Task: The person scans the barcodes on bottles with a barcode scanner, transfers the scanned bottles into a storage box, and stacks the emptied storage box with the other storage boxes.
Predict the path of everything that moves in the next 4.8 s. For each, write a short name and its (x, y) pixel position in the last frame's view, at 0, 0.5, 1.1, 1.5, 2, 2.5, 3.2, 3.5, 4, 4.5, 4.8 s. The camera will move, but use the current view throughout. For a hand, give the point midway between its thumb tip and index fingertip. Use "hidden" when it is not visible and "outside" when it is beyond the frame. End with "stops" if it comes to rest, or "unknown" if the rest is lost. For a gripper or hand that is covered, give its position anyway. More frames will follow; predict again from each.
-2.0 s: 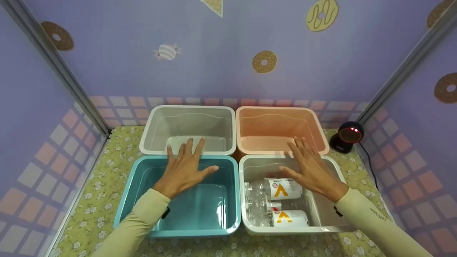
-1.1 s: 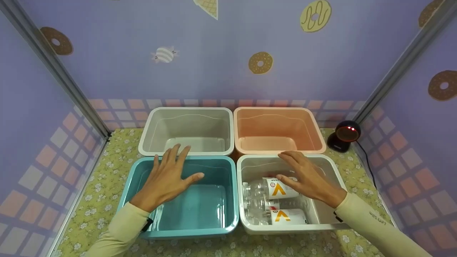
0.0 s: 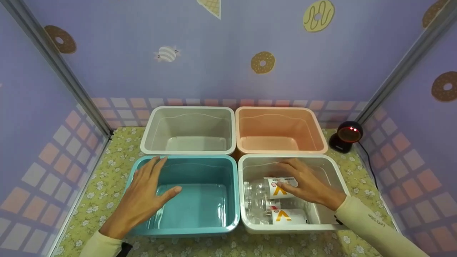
left hand: (171, 169) (159, 179) (146, 193) (141, 195) (138, 198) (135, 200) stops
right hand: (273, 171) (272, 174) (272, 177) (268, 180) (270, 183) (270, 184) (270, 185) (270, 185) (271, 186) (276, 185) (277, 181)

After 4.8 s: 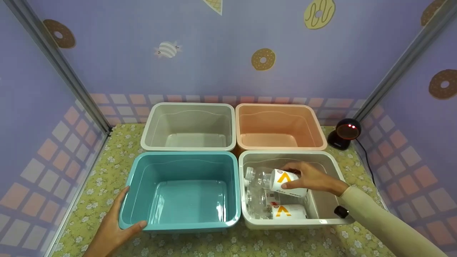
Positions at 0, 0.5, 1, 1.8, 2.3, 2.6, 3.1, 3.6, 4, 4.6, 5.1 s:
clear bottle with white and orange label: (278, 181) (281, 171) (280, 170) (285, 169) (299, 166) (307, 164) (331, 149) (346, 144) (351, 144) stops
right hand: (277, 177) (282, 169) (281, 171) (286, 167) (301, 165) (311, 162) (333, 151) (347, 146) (351, 147) stops

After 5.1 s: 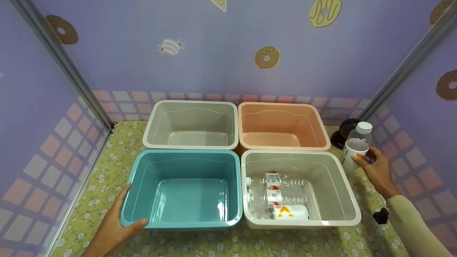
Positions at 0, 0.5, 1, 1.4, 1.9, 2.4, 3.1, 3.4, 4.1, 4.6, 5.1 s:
clear bottle with white and orange label: (357, 146) (353, 147) (354, 146) (356, 146) (356, 144) (355, 143) (353, 141) (351, 141) (344, 140) (340, 139) (336, 136)
right hand: (355, 149) (352, 150) (352, 149) (353, 149) (353, 147) (353, 147) (352, 145) (349, 145) (342, 143) (340, 142) (336, 139)

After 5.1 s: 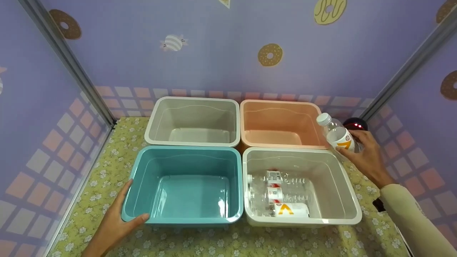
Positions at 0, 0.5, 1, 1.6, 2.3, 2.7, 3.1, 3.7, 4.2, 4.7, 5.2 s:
clear bottle with white and orange label: (338, 135) (333, 134) (325, 133) (314, 131) (304, 132) (300, 130) (295, 129) (291, 132) (287, 133) (283, 133) (280, 135)
right hand: (339, 138) (336, 137) (329, 135) (320, 132) (308, 131) (303, 129) (300, 129) (295, 131) (284, 129) (286, 134) (279, 134)

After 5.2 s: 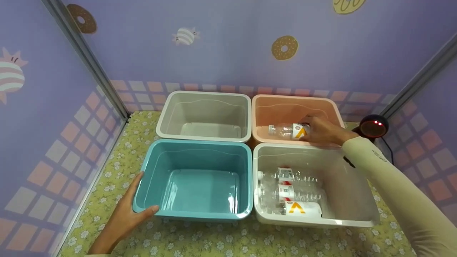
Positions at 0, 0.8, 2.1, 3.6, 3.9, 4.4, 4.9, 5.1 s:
right hand: (292, 131) (297, 129) (300, 141) (290, 173) (288, 180) (285, 192) (287, 207) (290, 208)

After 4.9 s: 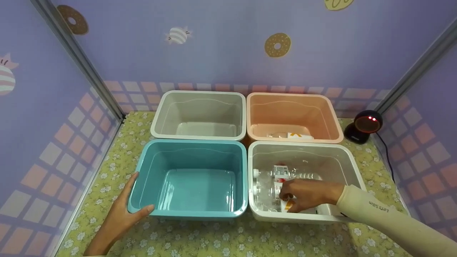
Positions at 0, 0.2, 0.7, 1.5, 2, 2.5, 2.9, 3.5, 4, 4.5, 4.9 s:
clear bottle with white and orange label: (287, 205) (287, 205) (287, 205) (290, 204) (293, 203) (295, 193) (294, 188) (295, 180) (297, 178) (301, 174) (302, 171)
right hand: (283, 204) (286, 204) (289, 198) (289, 203) (291, 203) (289, 187) (290, 181) (293, 174) (295, 173) (299, 168) (300, 165)

